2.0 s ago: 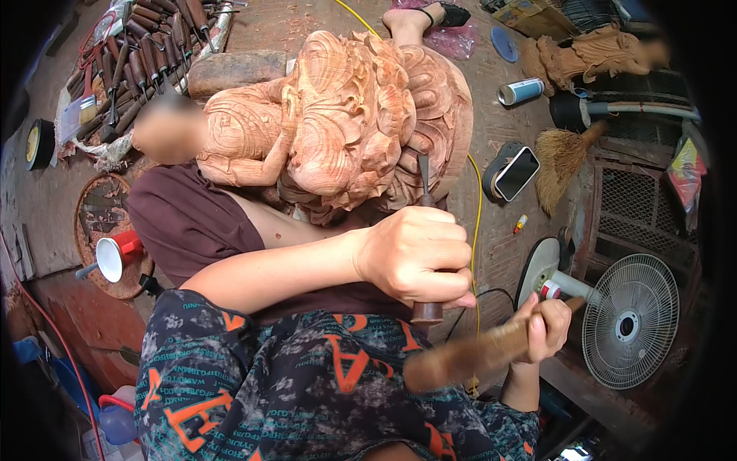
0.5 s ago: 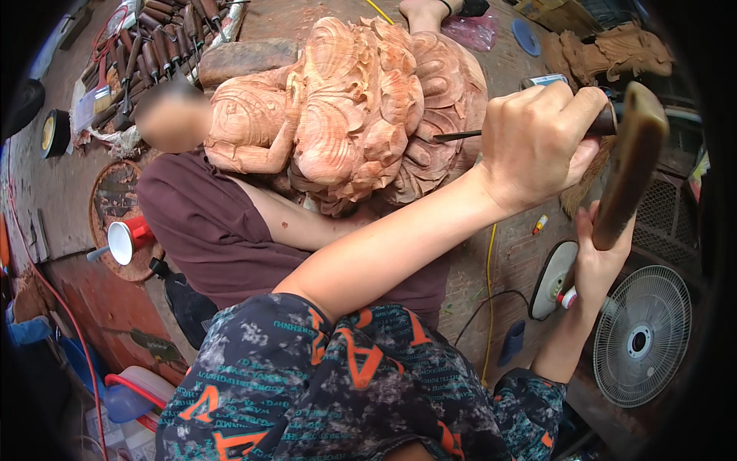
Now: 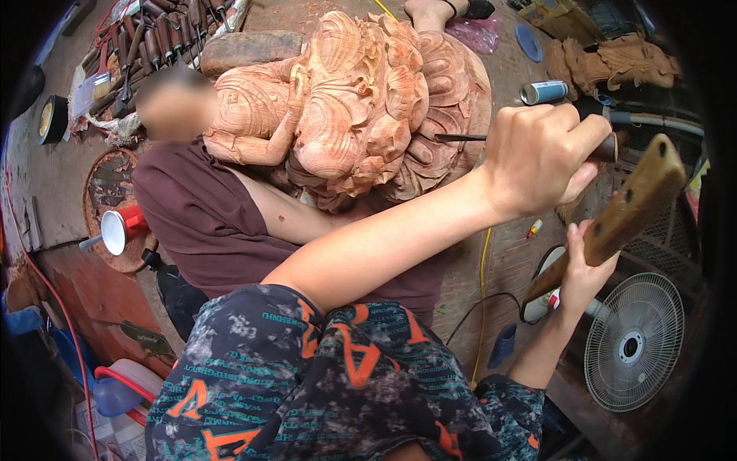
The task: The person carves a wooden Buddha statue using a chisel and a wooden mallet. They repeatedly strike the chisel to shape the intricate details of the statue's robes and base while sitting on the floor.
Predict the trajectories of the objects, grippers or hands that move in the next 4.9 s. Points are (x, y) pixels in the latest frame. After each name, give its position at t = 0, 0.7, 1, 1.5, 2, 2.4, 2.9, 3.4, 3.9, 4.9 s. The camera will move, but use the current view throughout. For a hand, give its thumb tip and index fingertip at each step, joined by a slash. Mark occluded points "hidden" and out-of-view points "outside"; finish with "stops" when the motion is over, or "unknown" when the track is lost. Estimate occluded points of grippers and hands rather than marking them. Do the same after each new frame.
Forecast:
flat wooden mallet with holes: (616, 219) (598, 276) (573, 271) (587, 287) (579, 296) (568, 290) (568, 295) (566, 297) (543, 265) (455, 316)
wood-handled chisel with flared steel blade: (527, 142) (512, 184) (489, 192) (510, 193) (507, 197) (499, 202) (493, 203) (485, 203) (474, 232) (398, 214)
left hand: (585, 160)/(595, 136) (562, 244)/(583, 218) (535, 261)/(548, 240) (567, 255)/(571, 230) (549, 265)/(562, 239) (537, 275)/(548, 248) (528, 278)/(533, 251) (517, 278)/(523, 248) (486, 308)/(504, 305) (395, 261)/(391, 251)
right hand: (569, 226)/(598, 209) (552, 263)/(570, 256) (537, 271)/(561, 262) (543, 268)/(579, 255) (541, 272)/(572, 266) (530, 276)/(564, 268) (521, 282)/(563, 275) (520, 279)/(557, 277) (493, 284)/(530, 261) (487, 291)/(473, 296)

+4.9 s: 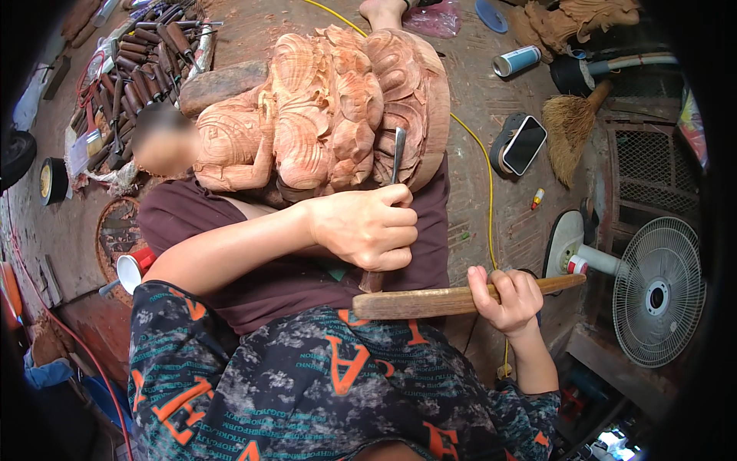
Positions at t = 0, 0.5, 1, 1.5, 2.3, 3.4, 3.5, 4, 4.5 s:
flat wooden mallet with holes: (461, 300) (479, 314) (493, 327) (491, 300) (528, 323) (582, 245) (586, 243) (589, 214) (590, 166)
wood-handled chisel with flared steel blade: (385, 210) (399, 211) (415, 215) (425, 214) (449, 206) (490, 170) (489, 167) (492, 121) (484, 100)
left hand: (390, 255)/(383, 246) (420, 257)/(400, 247) (450, 256)/(423, 248) (464, 253)/(437, 245) (504, 234)/(475, 231) (549, 215)/(554, 188) (548, 208)/(553, 184) (557, 131)/(565, 97) (548, 93)/(542, 58)
right hand: (490, 269)/(474, 276) (503, 275)/(495, 281) (515, 273)/(523, 278) (516, 269)/(527, 273) (513, 268)/(534, 264) (526, 254)/(551, 229) (530, 251)/(556, 225) (550, 222)/(572, 189) (555, 204)/(585, 167)

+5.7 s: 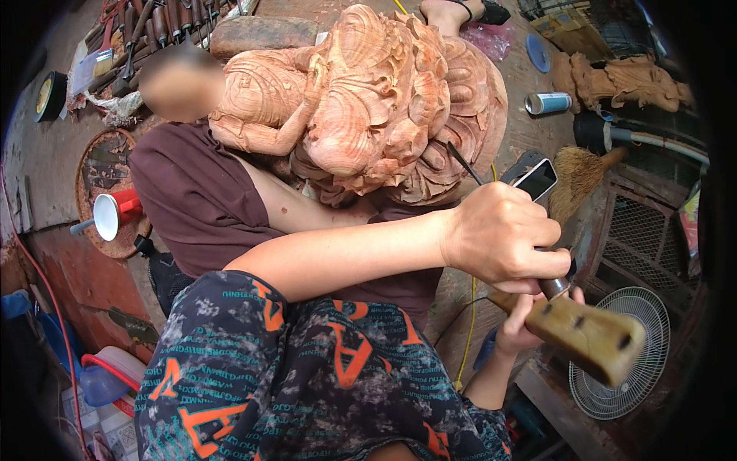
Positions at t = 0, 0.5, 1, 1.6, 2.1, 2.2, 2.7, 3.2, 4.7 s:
flat wooden mallet with holes: (567, 327) (556, 356) (546, 356) (537, 317) (530, 307) (545, 308) (545, 362) (545, 339) (464, 312)
wood-handled chisel with flared steel blade: (503, 219) (493, 223) (489, 221) (478, 220) (477, 215) (479, 227) (482, 227) (484, 216) (434, 229)
left hand: (532, 287)/(549, 259) (540, 277)/(517, 265) (539, 274)/(508, 257) (525, 274)/(491, 255) (528, 263)/(497, 247) (531, 274)/(500, 261) (535, 280)/(505, 265) (538, 264)/(507, 249) (478, 265)/(449, 257)
right hand: (526, 294)/(575, 286) (518, 309)/(561, 296) (512, 294)/(556, 300) (506, 288)/(540, 289) (501, 282)/(529, 276) (504, 288)/(536, 281) (514, 307)/(554, 314) (516, 296)/(539, 301) (489, 285)/(511, 290)

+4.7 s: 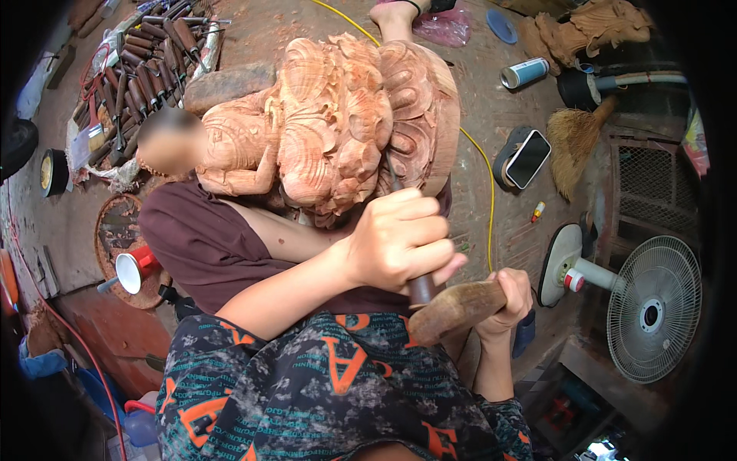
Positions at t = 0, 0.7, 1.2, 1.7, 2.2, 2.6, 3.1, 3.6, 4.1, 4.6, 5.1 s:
flat wooden mallet with holes: (466, 308) (476, 304) (539, 273) (554, 295) (542, 339) (549, 308) (558, 298) (580, 297) (583, 326) (590, 314) (586, 291)
wood-handled chisel with flared steel blade: (407, 233) (421, 222) (444, 259) (455, 244) (457, 240) (461, 236) (464, 226) (465, 232) (468, 226) (467, 219) (454, 200)
left hand: (460, 259)/(426, 257) (477, 240)/(443, 241) (491, 303)/(503, 289) (489, 303)/(516, 286) (493, 297)/(505, 282) (497, 292)/(509, 273) (507, 289)/(523, 260) (505, 304)/(523, 271) (512, 293)/(523, 260) (510, 284)/(524, 247) (506, 252)/(502, 220)
right hand: (490, 275)/(510, 276) (496, 272)/(518, 282) (479, 289)/(508, 271) (492, 295)/(535, 272) (503, 304)/(533, 286) (510, 289)/(540, 282) (521, 288)/(545, 279) (507, 286)/(556, 265) (536, 290)/(568, 274) (535, 282)/(569, 268) (534, 268)/(569, 255)

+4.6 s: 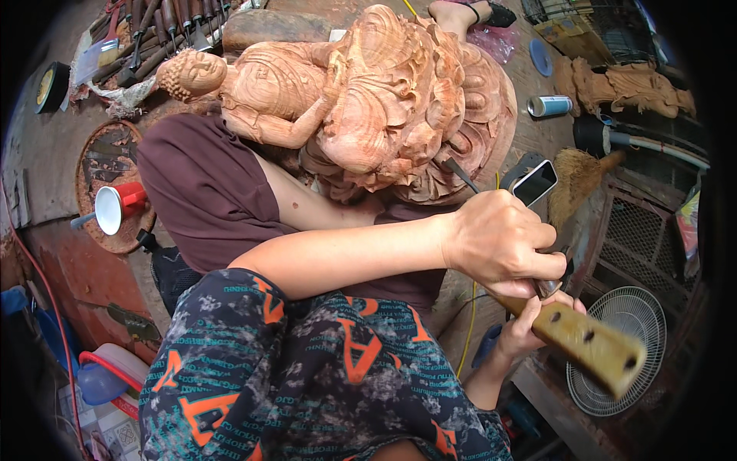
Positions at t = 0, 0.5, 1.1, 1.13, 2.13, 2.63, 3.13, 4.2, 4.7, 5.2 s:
flat wooden mallet with holes: (576, 334) (576, 313) (572, 300) (578, 302) (575, 332) (535, 248) (484, 227) (477, 214) stops
wood-handled chisel with flared steel blade: (500, 225) (497, 206) (504, 219) (503, 220) (499, 212) (487, 249) (437, 3) (172, 26) (179, 31) hidden
left hand: (524, 292)/(546, 262) (532, 262)/(537, 234) (535, 279)/(541, 250) (535, 279)/(540, 250) (530, 256)/(538, 234) (520, 299)/(526, 288) (460, 28)/outside (189, 5)/(186, 9) (177, 22)/(168, 27) (204, 10)/(207, 13)
right hand: (532, 296)/(565, 290) (535, 283)/(568, 279) (542, 292)/(573, 284) (543, 292)/(573, 285) (536, 279)/(566, 274) (471, 286)/(502, 266) (446, 255)/(466, 218) (438, 243)/(457, 210) stops

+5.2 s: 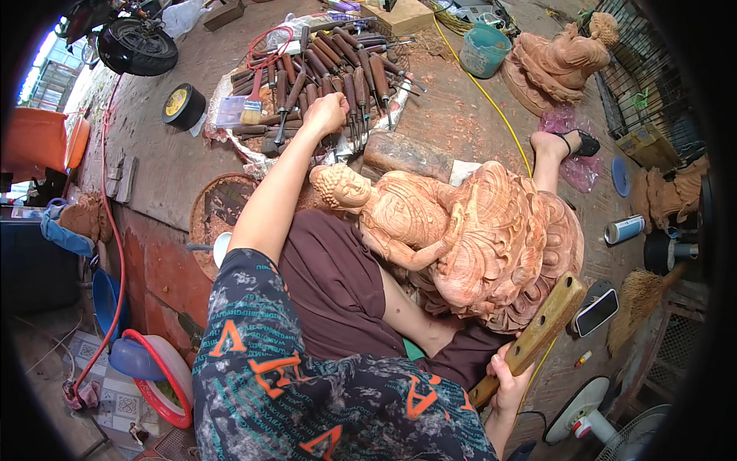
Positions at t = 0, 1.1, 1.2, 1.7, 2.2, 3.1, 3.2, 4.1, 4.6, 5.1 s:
flat wooden mallet with holes: (532, 338) (528, 338) (528, 339) (572, 402) (579, 439) (573, 416) (572, 408) (569, 382) (565, 366) (621, 358)
dark-handled gouge chisel: (342, 118) (318, 50) (418, 81) (566, 353) (563, 352) (590, 292) (599, 370) (546, 381) (517, 383) (570, 375)
left hand: (343, 109)/(344, 111) (324, 63)/(318, 43) (445, 104)/(444, 53) (572, 406)/(602, 389) (589, 391)/(580, 380) (591, 326)/(631, 241) (548, 401)/(660, 301) unknown
right hand: (495, 357)/(518, 333) (490, 358)/(513, 336) (491, 359)/(513, 335) (544, 398)/(569, 388) (556, 415)/(589, 411) (539, 395)/(574, 394) (537, 390)/(570, 387) (523, 376)/(544, 380) (513, 371)/(540, 366) (537, 378)/(567, 365)

